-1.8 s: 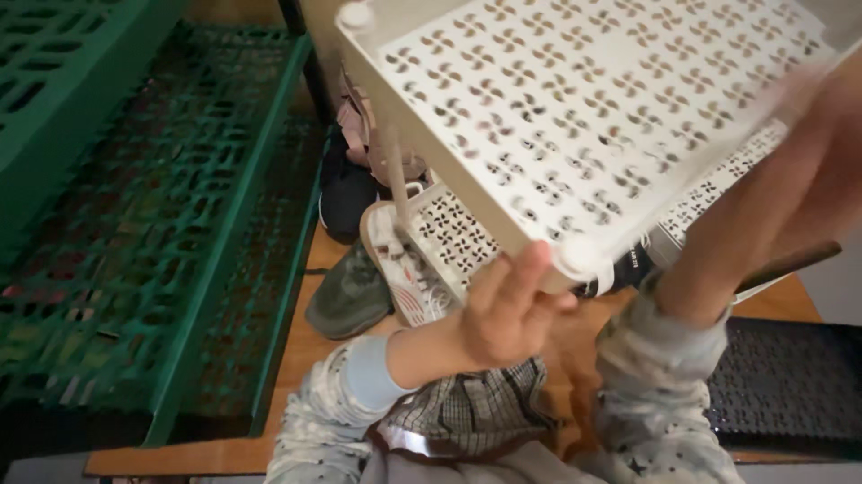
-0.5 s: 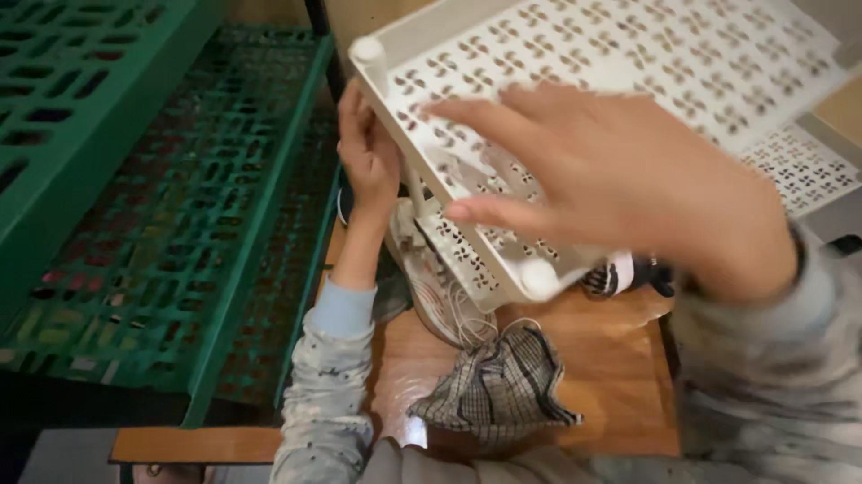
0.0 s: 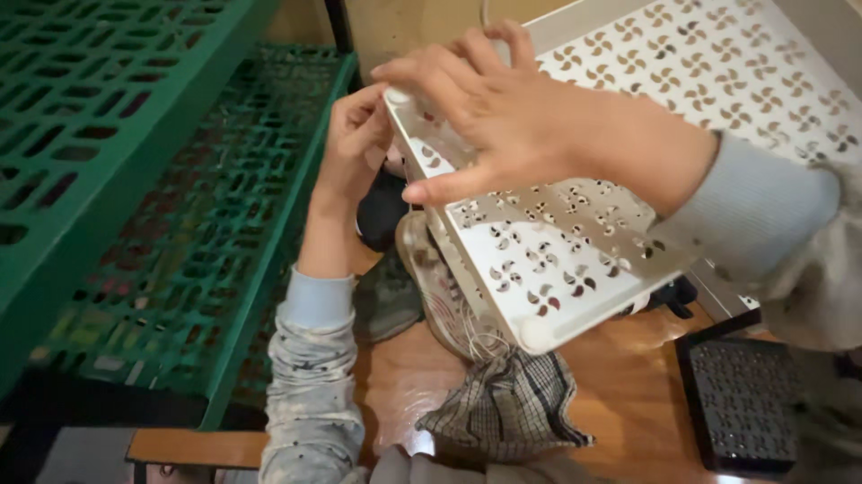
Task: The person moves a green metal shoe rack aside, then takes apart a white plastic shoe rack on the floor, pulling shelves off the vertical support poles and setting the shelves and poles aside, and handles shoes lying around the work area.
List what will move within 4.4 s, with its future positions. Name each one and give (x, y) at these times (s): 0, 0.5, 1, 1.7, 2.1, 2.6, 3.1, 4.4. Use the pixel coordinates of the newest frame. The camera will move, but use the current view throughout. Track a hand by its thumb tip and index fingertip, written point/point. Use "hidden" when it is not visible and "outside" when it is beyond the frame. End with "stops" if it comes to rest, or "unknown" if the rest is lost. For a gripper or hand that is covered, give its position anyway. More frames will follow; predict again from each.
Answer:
white plastic shoe rack with poles: (620, 181) (619, 196) (607, 207) (599, 196) (611, 196) (597, 162) (605, 157) (645, 110)
left hand: (379, 109)/(403, 97) (392, 159)/(385, 119) (385, 158)/(393, 124) (417, 150)/(362, 111) (411, 154)/(385, 121) (400, 129)/(364, 86) (455, 88)/(407, 83) (601, 190)/(575, 178)
right hand: (420, 206)/(390, 85) (409, 240)/(379, 99) (415, 239)/(380, 108) (438, 236)/(388, 103) (457, 188)/(389, 91) (583, 198)/(582, 137) (768, 166)/(684, 177) outside

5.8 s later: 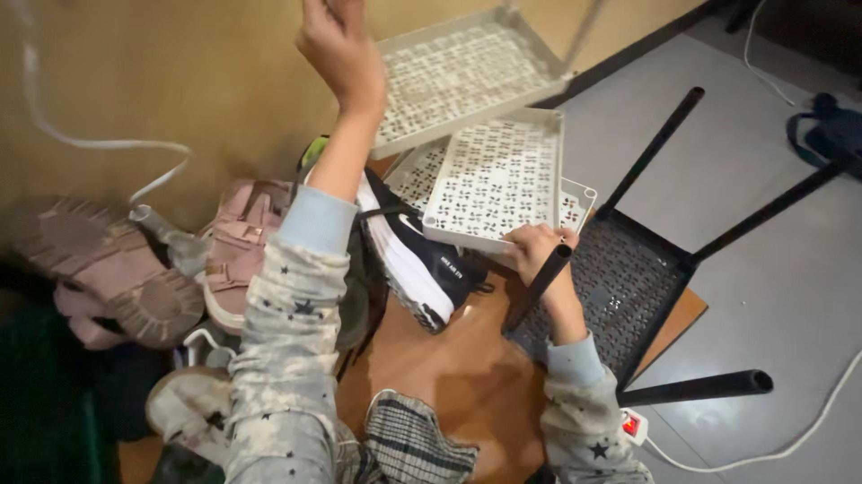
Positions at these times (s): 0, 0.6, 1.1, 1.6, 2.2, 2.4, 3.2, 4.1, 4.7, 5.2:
white plastic shoe rack with poles: (458, 54) (431, 69) (438, 88) (444, 94) (430, 97) (432, 97) (418, 81) (408, 86) (406, 83) (416, 105)
white perforated shelf tray: (498, 179) (501, 165) (507, 168) (518, 171) (508, 165) (508, 164) (493, 150) (507, 169) (518, 189) (525, 204)
white perforated shelf tray: (451, 188) (451, 188) (451, 188) (451, 188) (436, 191) (435, 189) (430, 174) (446, 203) (460, 240) (470, 252)
black Nike sneaker with white sole: (418, 262) (418, 262) (418, 262) (410, 278) (397, 307) stops
left hand: outside/(340, 10) (381, 46)/(364, 34) (410, 120)/(366, 98) (404, 209)/(394, 193) (399, 135)/(362, 123) (395, 135)/(374, 127) (384, 95)/(368, 87) (372, 79)/(359, 76) (365, 70)/(359, 74) (369, 158)/(368, 161)
right hand: (509, 246)/(508, 242) (517, 239)/(507, 239) (480, 228)/(468, 188) (474, 257)/(480, 235) (472, 225)/(469, 214) (474, 231)/(469, 221) (461, 222)/(441, 204) (493, 254)/(482, 229) (519, 292)/(507, 274) (515, 300)/(510, 285)

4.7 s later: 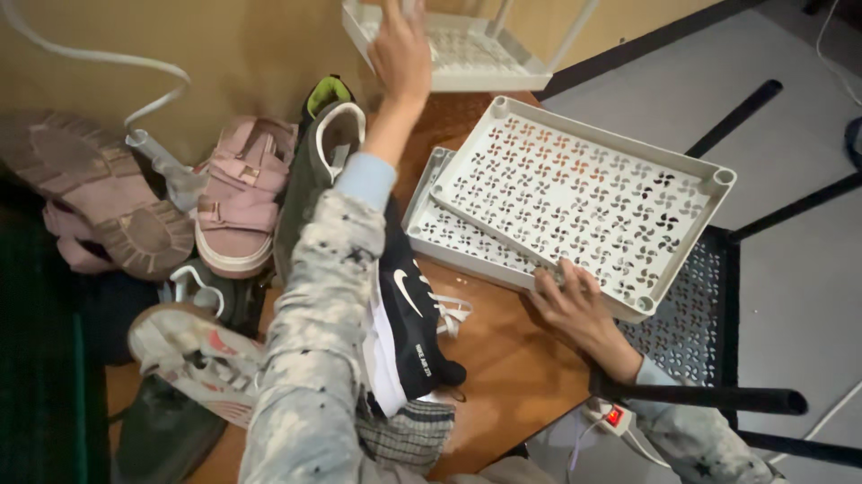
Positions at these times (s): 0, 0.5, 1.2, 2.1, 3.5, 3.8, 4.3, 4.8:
white plastic shoe rack with poles: (458, 34) (460, 59) (464, 73) stops
white perforated shelf tray: (582, 202) (587, 220) (576, 211) (552, 192) (532, 259) stops
white perforated shelf tray: (498, 245) (509, 261) (538, 274) (542, 258) (534, 335) (534, 335) (534, 335) (555, 275)
black shelf with poles: (687, 323) (687, 323) (687, 323) (709, 375) (632, 454) stops
black Nike sneaker with white sole: (408, 323) (408, 323) (408, 323) (408, 323) (313, 438) (317, 431) (333, 406) (363, 455)
left hand: (413, 12)/(405, 14) (398, 116)/(396, 119) (491, 283)/(497, 226) (482, 255)/(468, 207) (333, 381)/(352, 369) (338, 380)/(356, 364) (383, 439)/(375, 386) (393, 436)/(390, 410)
right hand: (547, 304)/(538, 283) (543, 314)/(540, 297) (548, 303)/(556, 290) (656, 239)/(696, 217) (409, 395)/(330, 318) (412, 364)/(331, 313) (387, 334)/(337, 264) (455, 255)/(457, 243)

